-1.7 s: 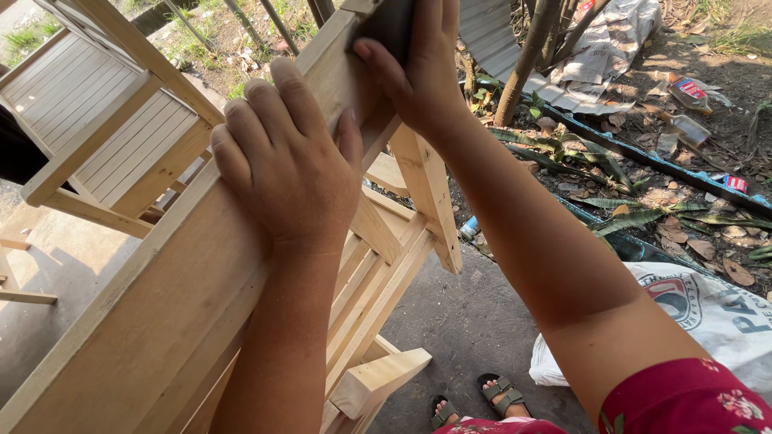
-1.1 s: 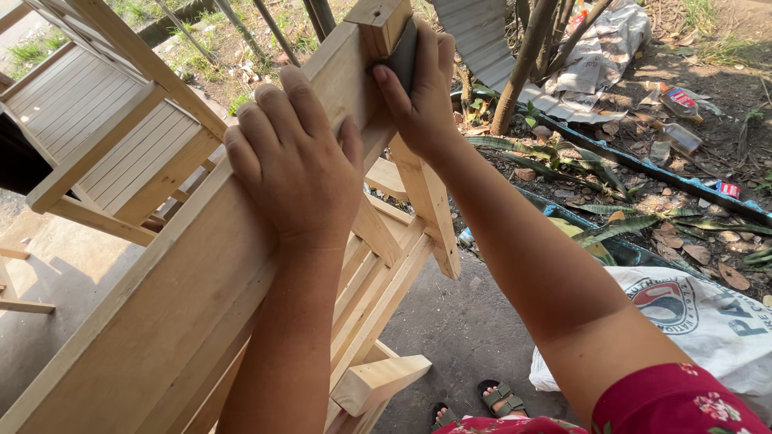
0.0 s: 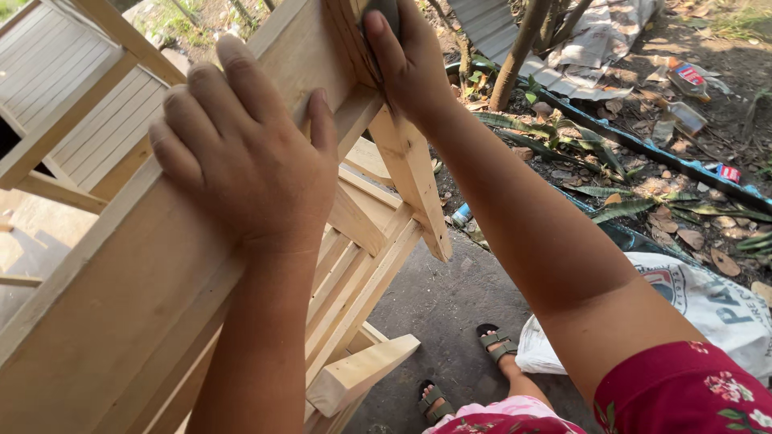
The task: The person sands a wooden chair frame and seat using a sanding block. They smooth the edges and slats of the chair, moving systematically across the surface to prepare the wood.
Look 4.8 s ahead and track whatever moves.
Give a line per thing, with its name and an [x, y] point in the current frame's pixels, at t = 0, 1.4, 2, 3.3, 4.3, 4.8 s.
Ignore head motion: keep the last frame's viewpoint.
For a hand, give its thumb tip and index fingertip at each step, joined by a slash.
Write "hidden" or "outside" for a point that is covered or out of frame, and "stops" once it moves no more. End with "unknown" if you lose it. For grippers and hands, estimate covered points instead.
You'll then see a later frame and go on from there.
dark sanding block: [381, 18] [381, 88] [431, 138] [399, 4] [444, 171] [430, 189]
left hand: [301, 110]/[219, 54] [293, 137]/[214, 96] [254, 174]/[175, 142] [286, 144]/[198, 102] [258, 174]/[179, 131] [371, 250]/[367, 219]
right hand: [376, 36]/[371, 17] [383, 116]/[389, 66] [441, 120]/[459, 80] [399, 38]/outside [437, 171]/[438, 157] [427, 186]/[428, 169]

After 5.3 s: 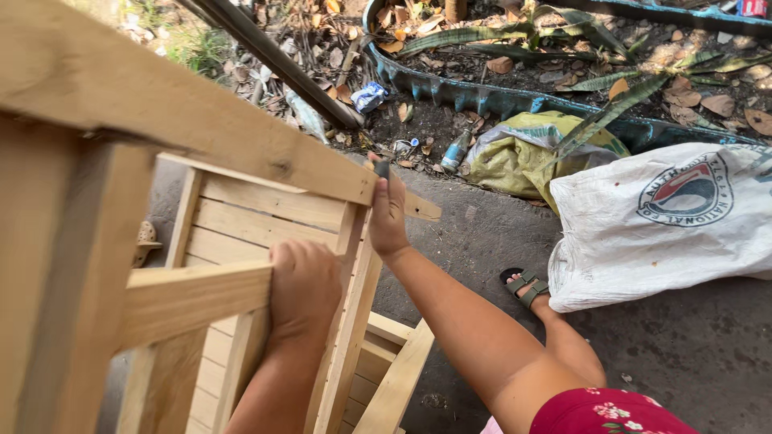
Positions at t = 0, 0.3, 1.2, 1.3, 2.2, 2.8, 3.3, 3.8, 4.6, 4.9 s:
dark sanding block: [382, 172] [373, 177] [404, 233] [394, 222] [384, 235] [400, 211] [378, 189] [368, 187] [346, 180] [364, 191]
left hand: [329, 256]/[305, 244] [321, 259]/[298, 254] [308, 258]/[297, 283] [309, 258]/[297, 283] [312, 258]/[301, 280] [320, 257]/[304, 272] [315, 255]/[304, 278] [340, 259]/[323, 243] [341, 237]/[337, 230] [331, 204]/[320, 205]
right hand: [381, 168]/[369, 145] [369, 190]/[374, 158] [419, 176]/[424, 190] [400, 186]/[414, 191] [405, 200]/[403, 205] [404, 179]/[415, 188] [367, 192]/[388, 172] [356, 160]/[336, 156] [354, 216]/[304, 167] [398, 236]/[323, 176]

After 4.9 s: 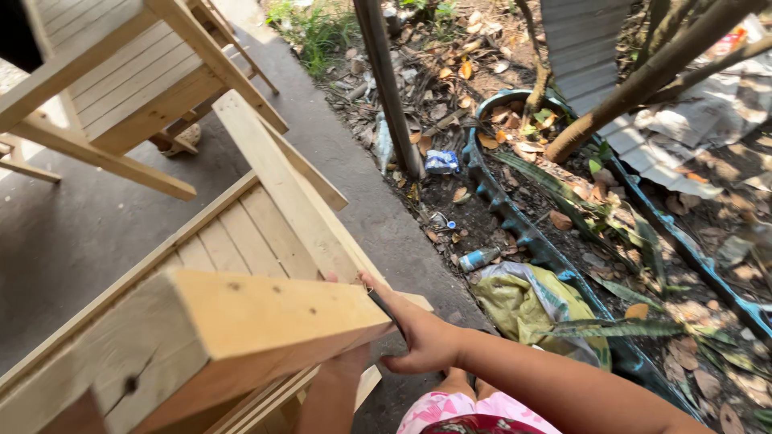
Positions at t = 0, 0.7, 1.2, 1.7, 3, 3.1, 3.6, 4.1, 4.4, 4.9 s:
dark sanding block: [382, 305] [392, 186] [302, 221] [230, 140] [217, 241] [228, 241] [208, 281] [225, 256] [223, 269] [249, 281]
left hand: [350, 282]/[341, 268] [364, 268]/[334, 259] [388, 278]/[350, 267] [383, 281]/[353, 280] [271, 225]/[226, 265] [277, 228]/[232, 269] [252, 261]/[206, 304] [249, 287]/[221, 316] [238, 264]/[225, 294] [239, 271]/[245, 297]
right hand: [383, 358]/[361, 271] [397, 188]/[388, 175] [314, 242]/[284, 229] [238, 146]/[220, 138] [250, 228]/[185, 257] [257, 224]/[203, 256] [237, 267]/[176, 288] [205, 274]/[231, 266] [208, 270]/[214, 277] [226, 274]/[238, 271]

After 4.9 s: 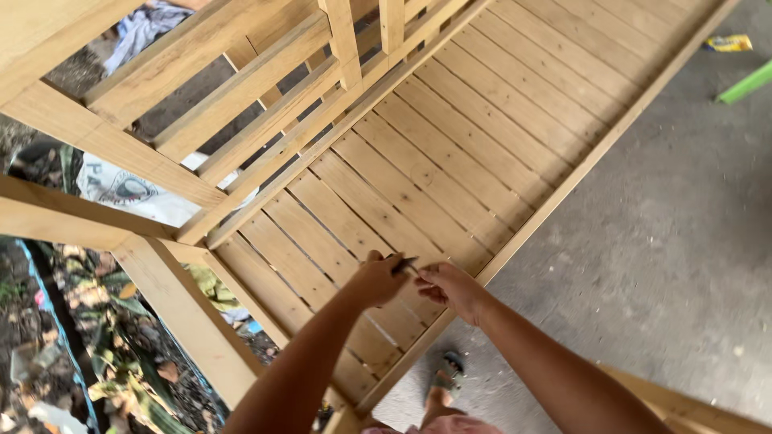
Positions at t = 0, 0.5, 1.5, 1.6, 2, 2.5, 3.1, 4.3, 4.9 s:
dark sanding block: [402, 264] [463, 228] [414, 158] [361, 149] [361, 152] [369, 150] [358, 157] outside [391, 114]
left hand: [411, 272]/[406, 247] [468, 237]/[466, 213] [422, 171]/[425, 156] [368, 151]/[359, 136] [376, 136]/[364, 130] [379, 141]/[373, 137] [373, 140]/[359, 133] outside [389, 94]/[378, 90]
right hand: [419, 266]/[414, 273] [487, 219]/[484, 218] [486, 158]/[474, 129] [484, 133]/[484, 107] [487, 108]/[508, 74] [489, 105]/[503, 77] [487, 108]/[506, 76] [592, 15]/outside [592, 10]/outside

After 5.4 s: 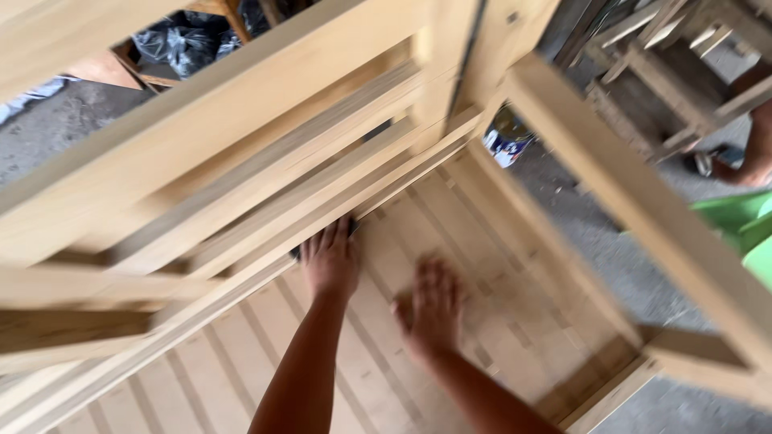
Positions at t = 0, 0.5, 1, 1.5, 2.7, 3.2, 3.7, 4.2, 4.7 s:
dark sanding block: [323, 239] [439, 215] [488, 277] [501, 306] [525, 328] outside outside outside outside
left hand: [353, 239]/[342, 210] [469, 225]/[467, 198] [520, 281]/[524, 238] [536, 319]/[536, 295] [564, 355]/[577, 326] outside outside/[528, 410] outside/[478, 403] outside
right hand: [396, 301]/[426, 261] [506, 296]/[527, 254] [515, 302]/[531, 258] [542, 300]/[551, 261] [608, 355]/[578, 351] [591, 332]/[568, 336] [606, 314]/[570, 325] [587, 321]/[553, 327] [542, 350]/[529, 338]

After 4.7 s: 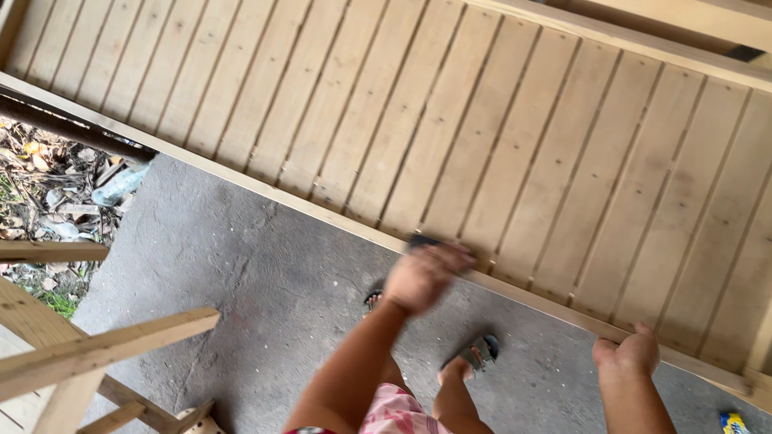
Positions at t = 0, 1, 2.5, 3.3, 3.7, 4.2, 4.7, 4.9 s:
dark sanding block: [432, 251] [487, 195] [357, 153] [342, 194] [342, 196] [356, 196] [371, 169] [376, 81]
left hand: [445, 266]/[463, 246] [283, 149]/[239, 143] [244, 172]/[217, 182] [245, 171]/[219, 180] [242, 171]/[215, 181] [239, 174]/[213, 183] [239, 177]/[214, 188] [239, 180]/[214, 191]
right hand: [645, 313]/[635, 301] [476, 216]/[478, 182] [350, 189]/[338, 160] [347, 218]/[326, 204] [346, 216]/[324, 200] [359, 217]/[339, 196] [370, 187]/[353, 157] [365, 116]/[360, 85]

